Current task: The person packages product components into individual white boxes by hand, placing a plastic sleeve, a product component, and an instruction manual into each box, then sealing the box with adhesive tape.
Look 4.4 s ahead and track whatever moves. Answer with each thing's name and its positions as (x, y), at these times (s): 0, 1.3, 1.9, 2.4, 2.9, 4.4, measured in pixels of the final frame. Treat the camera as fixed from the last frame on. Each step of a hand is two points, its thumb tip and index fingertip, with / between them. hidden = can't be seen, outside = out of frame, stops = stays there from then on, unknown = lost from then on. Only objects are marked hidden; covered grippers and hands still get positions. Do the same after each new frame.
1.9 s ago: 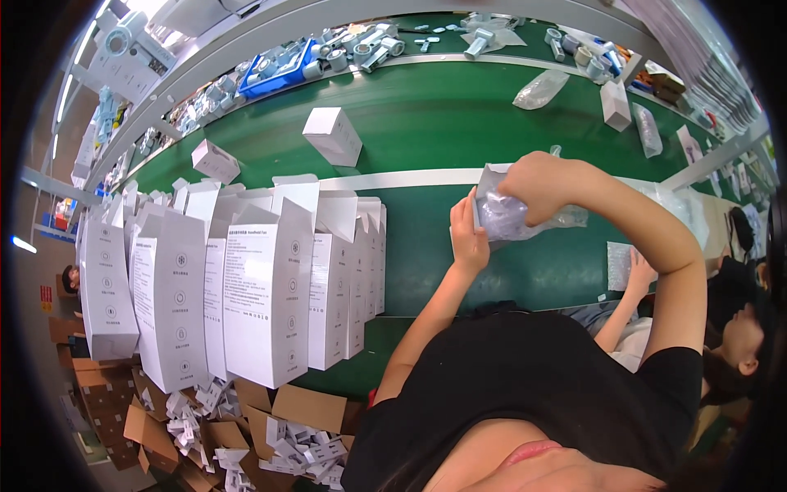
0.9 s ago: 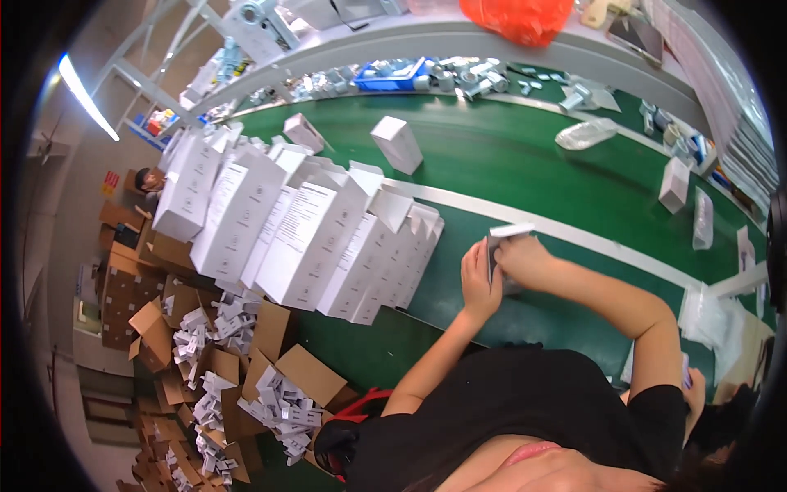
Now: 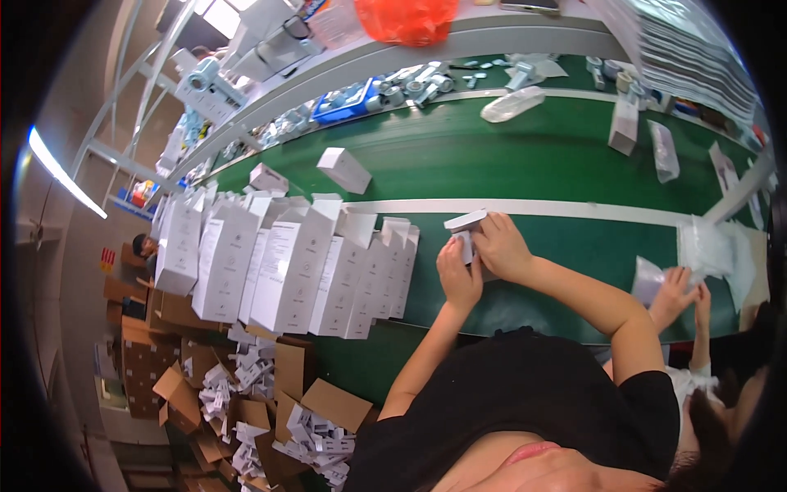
white product box: (470, 240) (463, 250) (443, 246) (449, 138) (349, 158) (349, 158)
white product box: (623, 125) (623, 125) (623, 125) (623, 125) (553, 133) (481, 190)
left hand: (475, 257)/(464, 239) (491, 270)/(454, 234) (494, 273)/(464, 228) (469, 280)/(456, 260) (471, 273)/(464, 258) (546, 220)/(519, 190)
right hand: (479, 248)/(477, 236) (480, 271)/(469, 249) (479, 271)/(461, 244) (477, 153)/(466, 129) (550, 128)/(574, 127) (520, 225)/(512, 220)

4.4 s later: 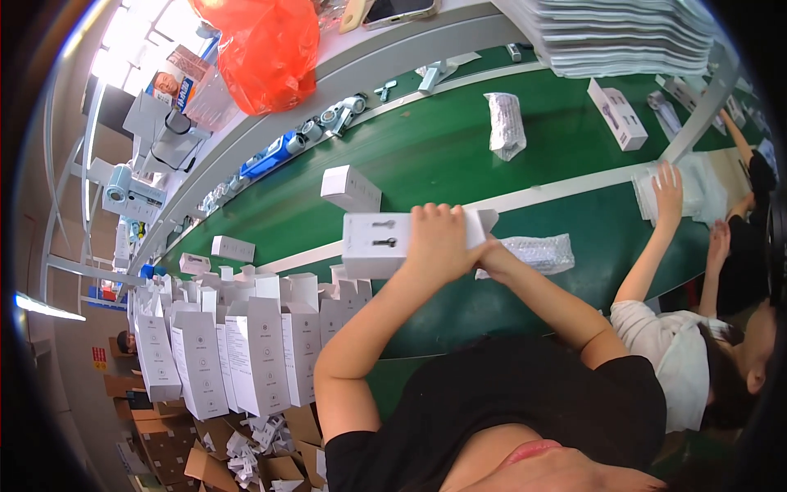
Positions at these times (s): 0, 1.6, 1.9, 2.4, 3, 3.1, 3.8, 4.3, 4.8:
white product box: (400, 242) (453, 274) (433, 266) (442, 269) (431, 265) (434, 261) (453, 265) (457, 268) (432, 159)
bubble-wrapped handheld fan: (505, 124) (407, 261) (386, 286) hidden hidden hidden hidden hidden hidden
left hand: (483, 238)/(447, 214) (408, 264)/(430, 241) (397, 280)/(409, 251) (426, 291)/(409, 275) (441, 295)/(424, 274) (445, 297)/(429, 272) (449, 295)/(411, 257) (454, 296)/(417, 258) (430, 303)/(405, 285)
right hand: (461, 244)/(453, 240) (453, 270)/(435, 271) (433, 286)/(417, 280) (439, 285)/(440, 281) (440, 309)/(427, 289) (443, 310)/(428, 290) (428, 296)/(406, 276) (432, 304)/(405, 283) (414, 171)/(397, 144)

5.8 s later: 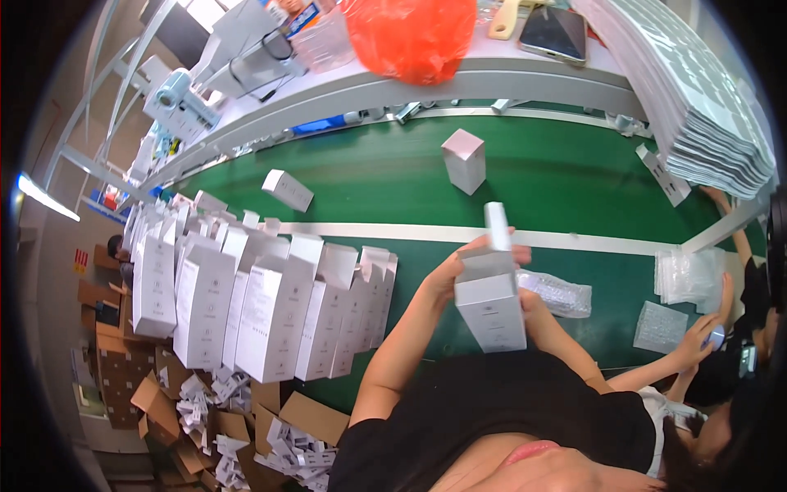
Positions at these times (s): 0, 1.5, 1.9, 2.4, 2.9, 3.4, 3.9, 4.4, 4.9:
white product box: (491, 299) (474, 283) (462, 283) (463, 304) (478, 298) (464, 281) (465, 278) (474, 289) (452, 281)
bubble-wrapped handheld fan: (553, 294) (553, 294) (539, 296) (510, 263) (467, 285) (409, 298) (455, 293) (457, 296) (451, 289)
thin clear plastic sleeve: hidden (563, 282) (558, 314) (561, 300) (546, 256) (453, 294) (459, 301) (457, 301) (449, 307)
left hand: (461, 257)/(507, 228) (444, 239)/(456, 234) (436, 246)/(451, 238) (459, 258)/(472, 255) (482, 278)/(480, 251) (471, 282)/(465, 258) (452, 283)/(455, 265) (455, 283)/(466, 265) (445, 275)/(452, 253)
right hand: (517, 302)/(488, 277) (576, 282)/(574, 269) (550, 318)/(551, 282) (546, 288)/(536, 254) (515, 278)/(514, 271) (472, 295)/(454, 272) (507, 307)/(504, 299) (497, 312)/(492, 296) (502, 301)/(495, 286)

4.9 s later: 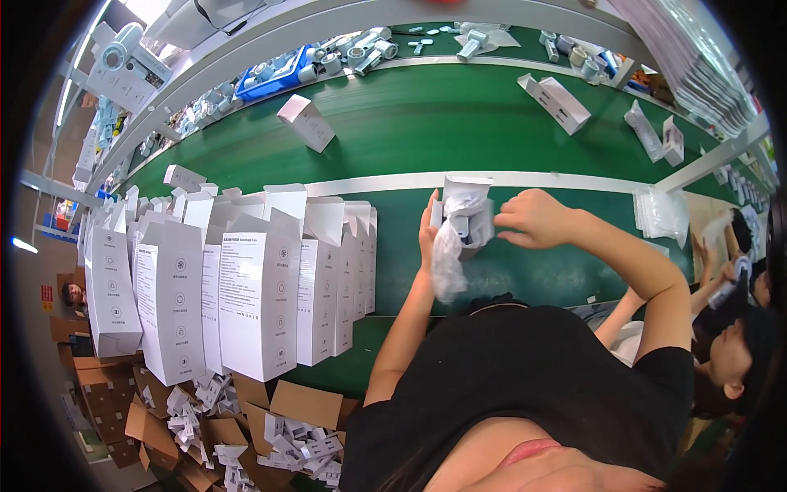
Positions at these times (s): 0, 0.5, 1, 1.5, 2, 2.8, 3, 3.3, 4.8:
white product box: (465, 216) (475, 220) (463, 222) (464, 223) (460, 216) (459, 224) (450, 208) (453, 223) (453, 232)
thin clear plastic sleeve: (448, 252) (440, 242) (440, 230) (429, 220) hidden hidden hidden hidden hidden
left hand: (441, 218)/(442, 194) (452, 230)/(446, 203) (454, 231)/(449, 205) (448, 231)/(441, 207) (455, 239)/(438, 211) (455, 233)/(437, 208) (461, 245)/(455, 223) (463, 251)/(454, 227) (473, 252)/(439, 208)
right hand: (509, 237)/(500, 222) (473, 239)/(468, 227) (469, 235)/(463, 230) (457, 237)/(455, 229) (443, 248)/(468, 245) (474, 252)/(470, 242) (462, 223)/(463, 219) (474, 230)/(475, 208) (460, 255)/(440, 224)

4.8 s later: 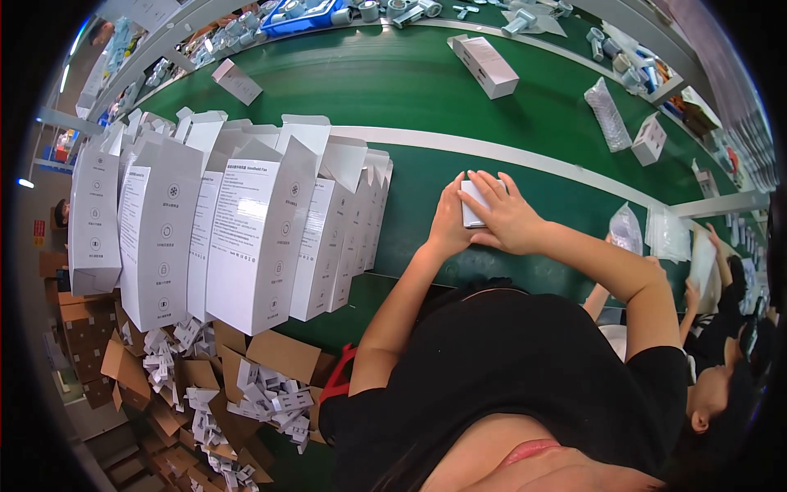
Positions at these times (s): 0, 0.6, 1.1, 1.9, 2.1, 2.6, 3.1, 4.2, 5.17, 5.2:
white product box: (475, 204) (434, 75) (254, 77) stops
white product box: (486, 66) (486, 66) (501, 75) (463, 151) (484, 147) (458, 142) (464, 162) (476, 187) stops
bubble-wrapped handheld fan: (607, 114) (607, 114) (607, 114) (607, 114) (607, 114) (607, 114) (577, 92) (525, 132) (489, 205) (489, 205)
left hand: (487, 229)/(463, 177) (451, 230)/(428, 206) (463, 194)/(448, 171) (572, 186)/(541, 159) (566, 223)/(538, 189) (558, 194)/(522, 180) (455, 115)/(460, 121) (459, 151)/(468, 139) (478, 202)/(461, 173) (475, 206)/(458, 177)
right hand: (477, 230)/(464, 193) (427, 79)/(421, 50) (497, 106)/(521, 84) (557, 176)/(538, 166) (542, 190)/(526, 182) (502, 190)/(495, 177) (571, 125)/(569, 115) (565, 157)/(534, 137) (494, 218)/(493, 204) (495, 217)/(494, 203)

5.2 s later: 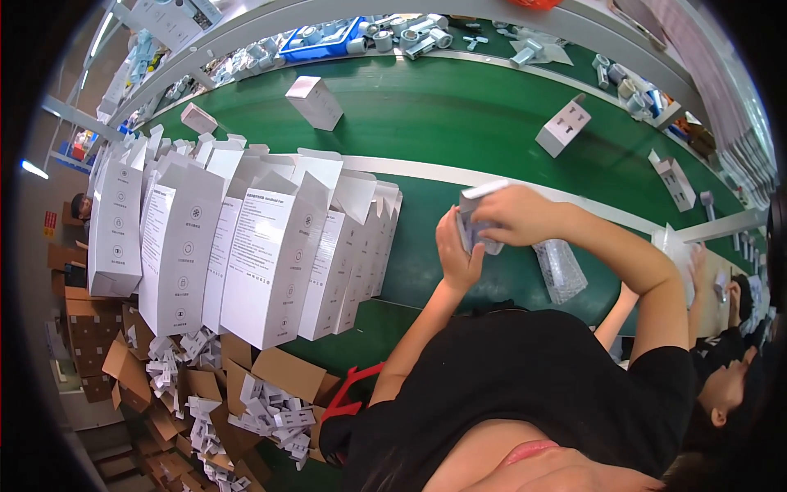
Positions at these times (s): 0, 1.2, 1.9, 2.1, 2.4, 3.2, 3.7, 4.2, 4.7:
white product box: (481, 219) (489, 218) (470, 226) (472, 225) (471, 225) (407, 113) (389, 102) stops
white product box: (563, 128) (563, 128) (563, 128) (563, 128) (563, 128) (563, 128) (467, 99) (510, 135) (492, 204)
left hand: (478, 235)/(462, 208) (488, 244)/(485, 216) (488, 244)/(463, 202) (488, 245)/(463, 203) (490, 248)/(462, 207) (462, 258)/(442, 236) (458, 249)/(448, 232) (489, 171)/(458, 143) (564, 233)/(541, 201)
right hand: (497, 246)/(496, 233) (507, 214)/(504, 181) (477, 243)/(460, 211) unknown

